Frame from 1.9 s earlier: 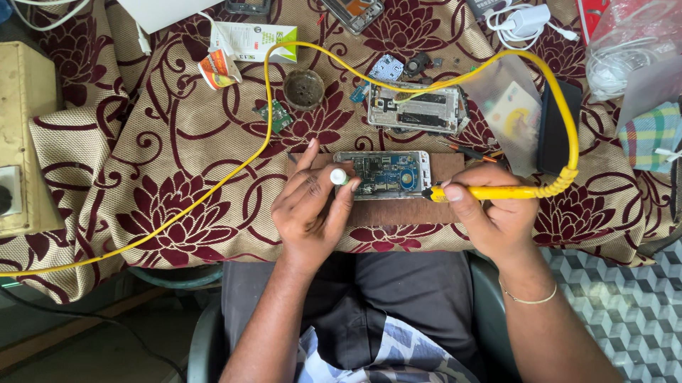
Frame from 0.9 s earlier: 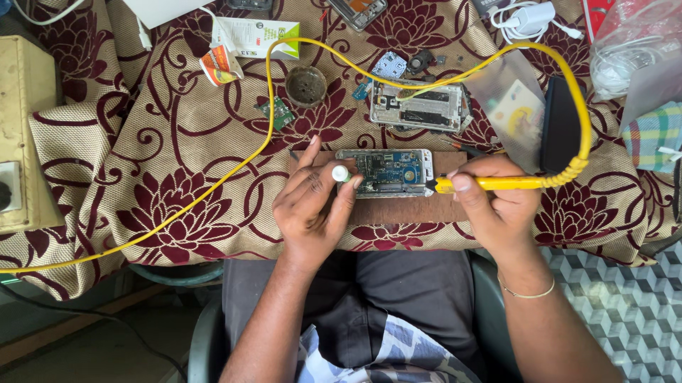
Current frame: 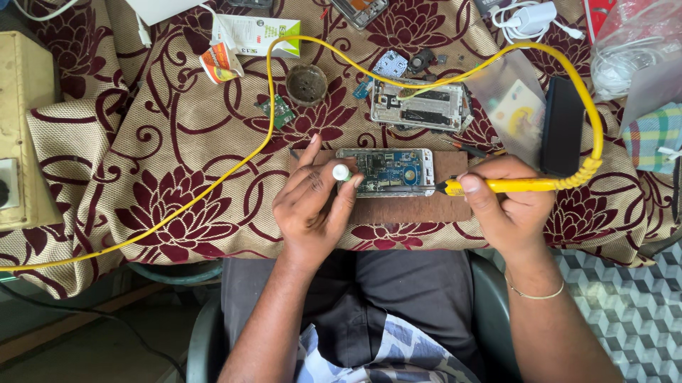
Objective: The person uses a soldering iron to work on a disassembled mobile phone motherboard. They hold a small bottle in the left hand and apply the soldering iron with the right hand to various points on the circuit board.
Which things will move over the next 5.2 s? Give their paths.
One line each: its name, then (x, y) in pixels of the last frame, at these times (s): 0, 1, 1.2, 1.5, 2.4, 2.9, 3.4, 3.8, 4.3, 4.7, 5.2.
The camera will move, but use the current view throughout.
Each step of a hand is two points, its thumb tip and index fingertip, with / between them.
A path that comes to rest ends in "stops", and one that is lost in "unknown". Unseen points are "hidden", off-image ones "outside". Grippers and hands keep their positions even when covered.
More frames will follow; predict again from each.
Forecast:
yellow soldering iron: (492, 186) (489, 190) (491, 190) (489, 192) (492, 184) (491, 168) (495, 169) (493, 175) (495, 181) stops
right hand: (468, 182)/(471, 182) (465, 186)/(469, 185) (466, 185)/(471, 185) (464, 188)/(469, 187) (471, 179)/(474, 180) (475, 159)/(473, 166) (477, 162)/(475, 168) (477, 169)/(475, 174) (473, 175)/(474, 177) stops

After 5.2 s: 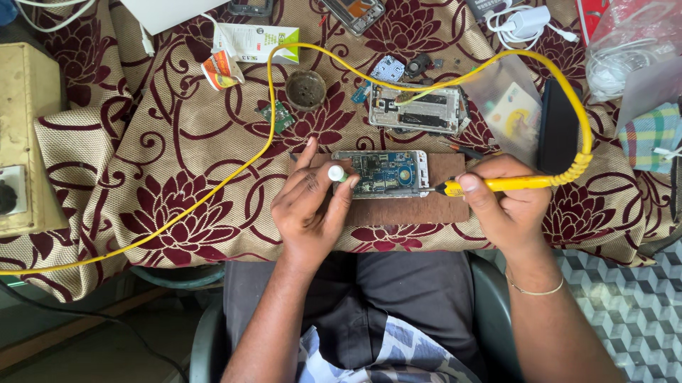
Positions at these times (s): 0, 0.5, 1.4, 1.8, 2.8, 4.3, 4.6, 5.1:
yellow soldering iron: (490, 185) (495, 185) (473, 183) (469, 181) (475, 177) (474, 174) stops
right hand: (468, 180)/(472, 181) (473, 180)/(477, 179) (453, 178)/(452, 179) (450, 178)/(447, 177) (456, 172)/(454, 174) (461, 166)/(460, 169) stops

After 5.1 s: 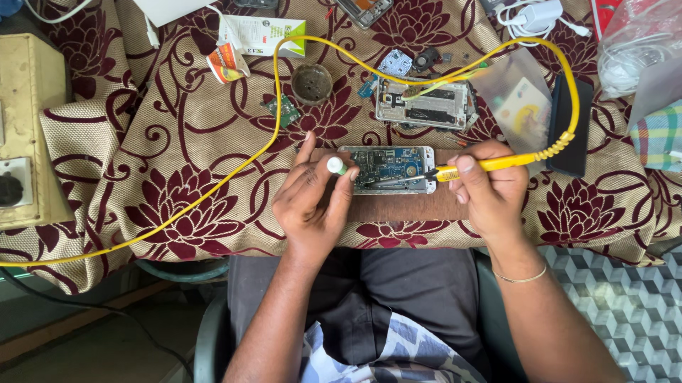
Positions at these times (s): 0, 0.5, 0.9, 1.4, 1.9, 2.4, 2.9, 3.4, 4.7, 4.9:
yellow soldering iron: (480, 167) (483, 165) (481, 165) (491, 162) (490, 160) (485, 162) (484, 164) (484, 172) (475, 188) (474, 188)
right hand: (469, 159)/(465, 164) (473, 156)/(469, 161) (471, 155)/(467, 161) (478, 151)/(474, 159) (475, 149)/(470, 159) (475, 151)/(469, 160) (473, 154)/(469, 161) (468, 164)/(467, 168) (454, 182)/(455, 182) (454, 184)/(455, 183)

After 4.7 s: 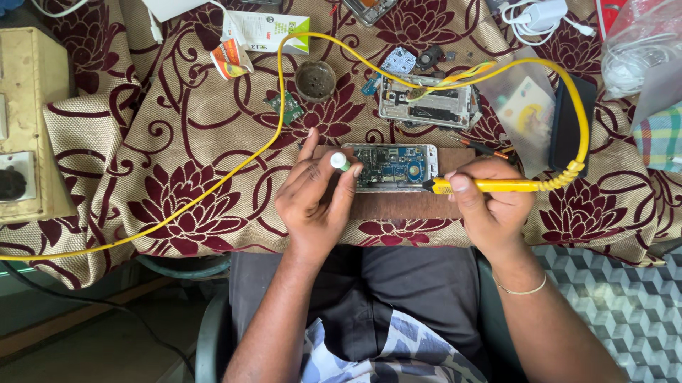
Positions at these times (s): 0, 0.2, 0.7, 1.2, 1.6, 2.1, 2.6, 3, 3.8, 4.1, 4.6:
yellow soldering iron: (478, 186) (478, 186) (462, 220) (475, 211) (487, 197) (504, 152) (516, 150) (521, 144) (494, 152) (488, 158) (489, 159)
right hand: (457, 180)/(458, 180) (458, 182)/(459, 181) (430, 216)/(439, 207) (448, 216)/(454, 208) (467, 216)/(465, 205) (501, 139)/(490, 145) (538, 142)/(512, 134) (539, 132)/(513, 142) (484, 149)/(480, 147) (471, 151)/(474, 156) (472, 151)/(477, 155)

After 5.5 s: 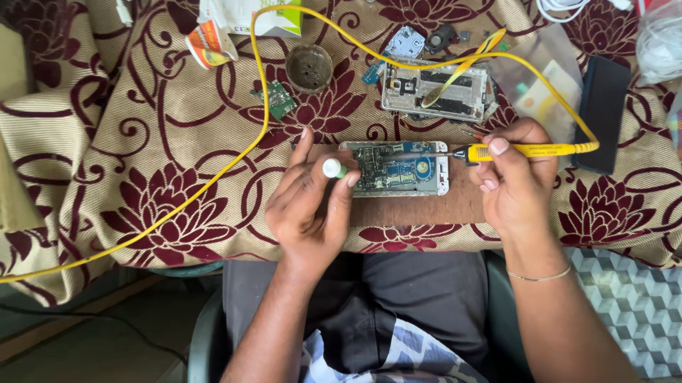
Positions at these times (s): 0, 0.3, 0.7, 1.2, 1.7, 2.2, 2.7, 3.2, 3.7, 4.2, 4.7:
yellow soldering iron: (514, 152) (501, 156) (502, 168) (503, 179) (491, 211) (446, 235) (475, 211) (460, 222) stops
small green bottle with white cap: (336, 170) (338, 164) (332, 174) (329, 187) (331, 177) (334, 168) (329, 164) (322, 166) stops
left hand: (349, 170)/(342, 159) (351, 161)/(344, 154) (345, 165)/(341, 160) (343, 171)/(339, 172) (342, 163)/(340, 161) (347, 161)/(341, 151) (338, 162)/(335, 151) (333, 169)/(326, 158) stops
right hand: (497, 143)/(502, 146) (486, 149)/(493, 154) (487, 161)/(493, 168) (490, 175)/(498, 179) (463, 210)/(463, 193) (427, 235)/(437, 223) (454, 204)/(463, 198) (437, 213)/(448, 210) stops

